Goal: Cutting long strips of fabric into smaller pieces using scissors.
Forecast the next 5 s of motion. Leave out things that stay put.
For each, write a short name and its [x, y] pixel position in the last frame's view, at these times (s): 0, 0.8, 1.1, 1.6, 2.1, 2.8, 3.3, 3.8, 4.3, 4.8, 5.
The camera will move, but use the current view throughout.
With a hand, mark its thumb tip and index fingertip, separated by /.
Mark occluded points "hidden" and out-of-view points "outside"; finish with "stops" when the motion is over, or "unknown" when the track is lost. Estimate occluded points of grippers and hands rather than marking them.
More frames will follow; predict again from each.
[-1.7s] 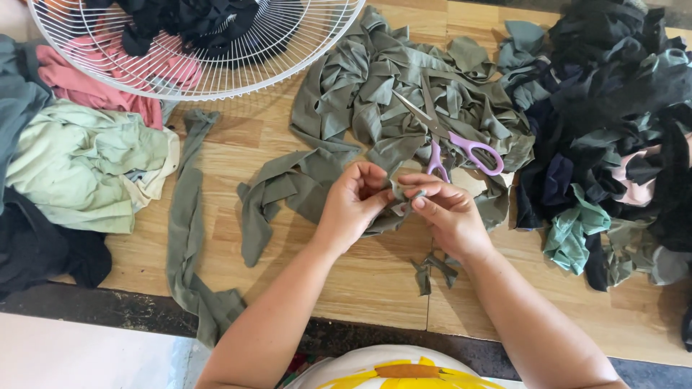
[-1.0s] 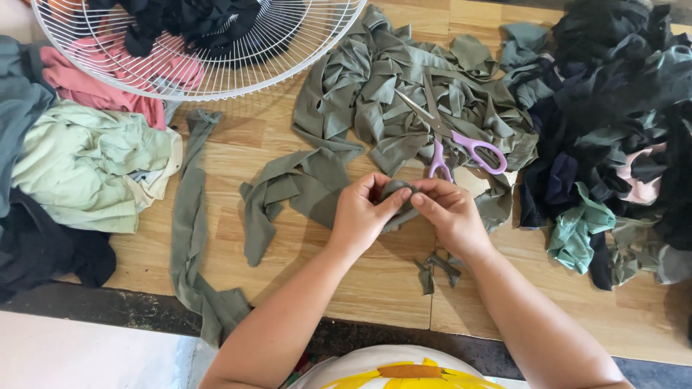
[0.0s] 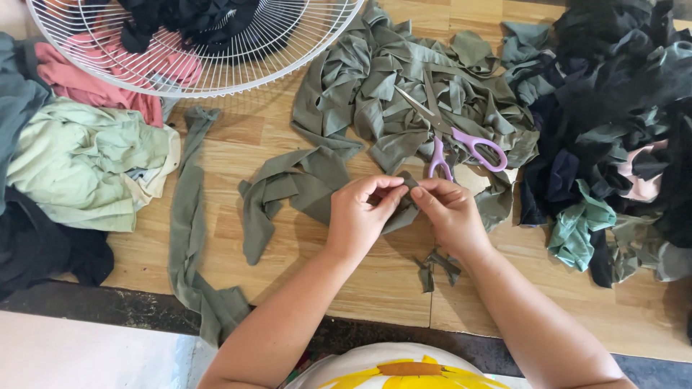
olive green fabric strip: [373, 203] [368, 203] [365, 211] [348, 195] [352, 216] [371, 239] [375, 235] [375, 239] [375, 238] [376, 243] [377, 246]
left hand: [403, 189]/[397, 182] [344, 156]/[348, 156] [334, 156]/[343, 153] [212, 140]/[203, 136] [275, 134]/[270, 124] [399, 188]/[378, 161] [407, 195]/[382, 176] [403, 200]/[400, 200] [411, 209]/[405, 203] [401, 186]/[403, 185] [412, 192]/[410, 186]
right hand: [418, 191]/[413, 189] [415, 198]/[413, 196] [423, 198]/[414, 193] [521, 191]/[504, 170] [449, 186]/[446, 180] [429, 188]/[418, 181] [421, 195]/[411, 186] [420, 193]/[416, 192] [418, 192]/[412, 185] [423, 195]/[417, 191] [432, 194]/[421, 191]

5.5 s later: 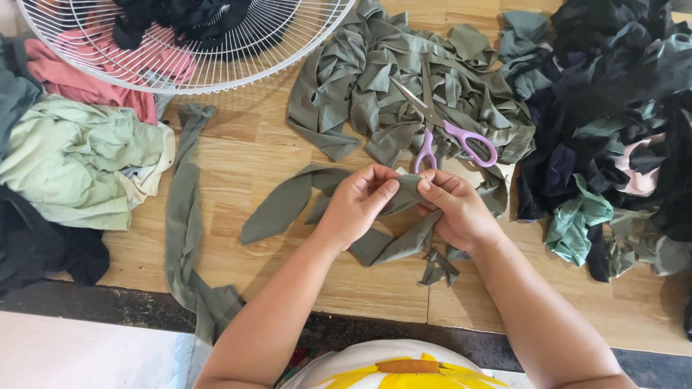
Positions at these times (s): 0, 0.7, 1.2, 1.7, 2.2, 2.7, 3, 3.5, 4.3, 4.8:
olive green fabric strip: [373, 242] [373, 242] [374, 243] [380, 243] [358, 201] [359, 228] [353, 208] [364, 179] [324, 171] [366, 190]
left hand: [397, 186]/[400, 182] [403, 184]/[401, 185] [403, 184]/[404, 189] [402, 186]/[396, 182] [314, 149]/[308, 147] [387, 181]/[396, 178] [419, 213]/[426, 178] [354, 163]/[348, 155] [394, 194]/[389, 145] [372, 184]/[372, 179]
right hand: [425, 182]/[417, 183] [428, 179]/[415, 181] [428, 188]/[419, 181] [426, 186]/[416, 187] [403, 213]/[409, 201] [476, 158]/[466, 163] [409, 218]/[399, 197] [519, 149]/[524, 144] [409, 203]/[401, 208] [427, 173]/[441, 149]

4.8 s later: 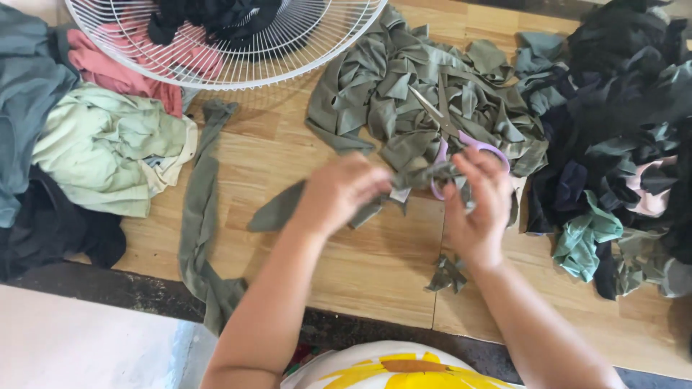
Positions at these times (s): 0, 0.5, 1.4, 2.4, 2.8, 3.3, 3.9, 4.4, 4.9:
olive green fabric strip: [384, 192] [395, 158] [410, 189] [416, 190] [415, 198] [391, 178] [417, 186] [429, 191] [354, 146]
left hand: [389, 187]/[389, 182] [367, 161]/[364, 152] [391, 187]/[389, 182] [408, 191]/[406, 191] [417, 198]/[410, 195] [365, 145]/[361, 150] [406, 191]/[395, 188] [432, 201]/[432, 183] [209, 2]/outside
right hand: [445, 178]/[461, 156] [541, 164]/[531, 190] [458, 189]/[453, 201] [450, 179]/[433, 183] [419, 205]/[420, 192] [428, 207]/[428, 228] [474, 181]/[465, 206] [461, 187]/[448, 204] [369, 182]/[378, 175]

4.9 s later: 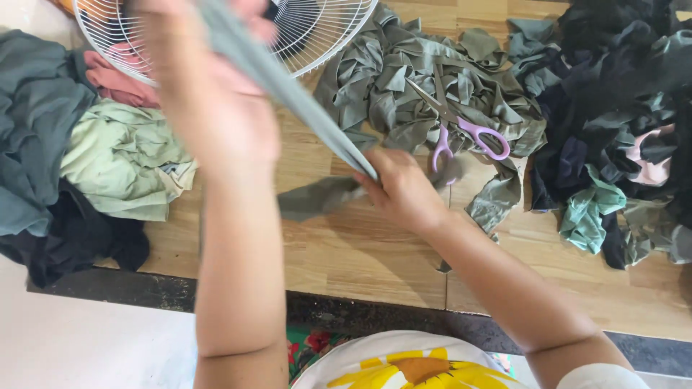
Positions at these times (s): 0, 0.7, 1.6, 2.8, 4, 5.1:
olive green fabric strip: [330, 135] [241, 179] [225, 191] stops
olive green fabric strip: hidden hidden hidden [382, 154] [419, 155] [343, 144]
pile of olive fabric strips: [422, 85] [422, 85] [422, 85] [422, 85] [422, 85] [442, 90]
fabric scrap with white label: hidden [419, 227] [529, 247] stops
left hand: [169, 8]/[197, 0] [260, 114]/[240, 89] [366, 147]/[358, 117] [372, 148]/[363, 112] [407, 193]/[391, 129] [268, 125]/[273, 124]
right hand: [358, 173]/[365, 165] [410, 230]/[409, 219] [394, 164]/[394, 129] [399, 156]/[419, 101] [453, 119]/[441, 117] [531, 98]/[537, 102]

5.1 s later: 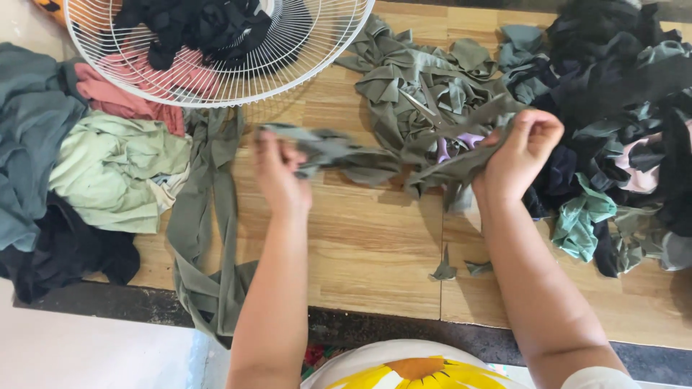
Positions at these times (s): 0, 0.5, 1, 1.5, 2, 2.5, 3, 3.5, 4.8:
olive green fabric strip: [341, 155] [356, 171] [370, 175] [376, 173] [365, 191] [363, 199] [386, 195] [370, 222] [369, 225]
left hand: [266, 135]/[272, 134] [343, 169]/[368, 161] [327, 126]/[305, 116] [356, 160]/[356, 150] [332, 165]/[342, 127] [360, 194]/[359, 135] [373, 217]/[377, 210] [383, 171]/[373, 151] [397, 185]/[375, 136]
right hand: [524, 113]/[530, 116] [378, 179]/[385, 139] [429, 158]/[422, 150] [398, 172]/[397, 162] [404, 183]/[389, 174] [385, 182]/[375, 181] [427, 155]/[414, 152] [402, 161]/[403, 163] [401, 168]/[394, 162]

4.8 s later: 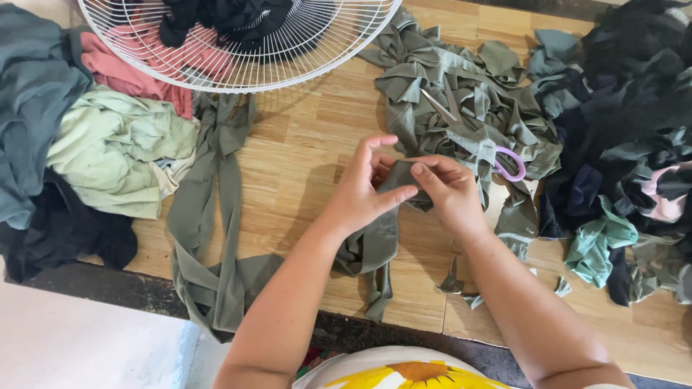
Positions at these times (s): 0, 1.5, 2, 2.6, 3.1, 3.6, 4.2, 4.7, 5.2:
purple-handled scissors: [463, 131] [463, 131] [464, 138] [472, 142] [473, 156] [464, 119] [454, 142] [414, 183] [401, 194]
olive green fabric strip: [378, 227] [367, 226] [370, 222] [371, 220] [373, 224] [381, 230] [362, 213] [358, 207] [350, 204]
pile of olive fabric strips: [462, 105] [428, 94] [441, 95] stops
left hand: [411, 189]/[391, 137] [383, 169]/[387, 167] [361, 144]/[363, 139] [354, 142]/[349, 133] [365, 145]/[354, 128] [409, 179]/[392, 146] [369, 144]/[371, 139] [355, 137]/[356, 134] [339, 133]/[343, 129]
right hand: [415, 171]/[408, 165] [449, 127]/[457, 105] [466, 186]/[504, 148] [491, 178]/[508, 158] [475, 205]/[466, 188] [420, 167]/[435, 157] [437, 180]/[446, 167] [421, 224]/[413, 208] [410, 234]/[407, 221]

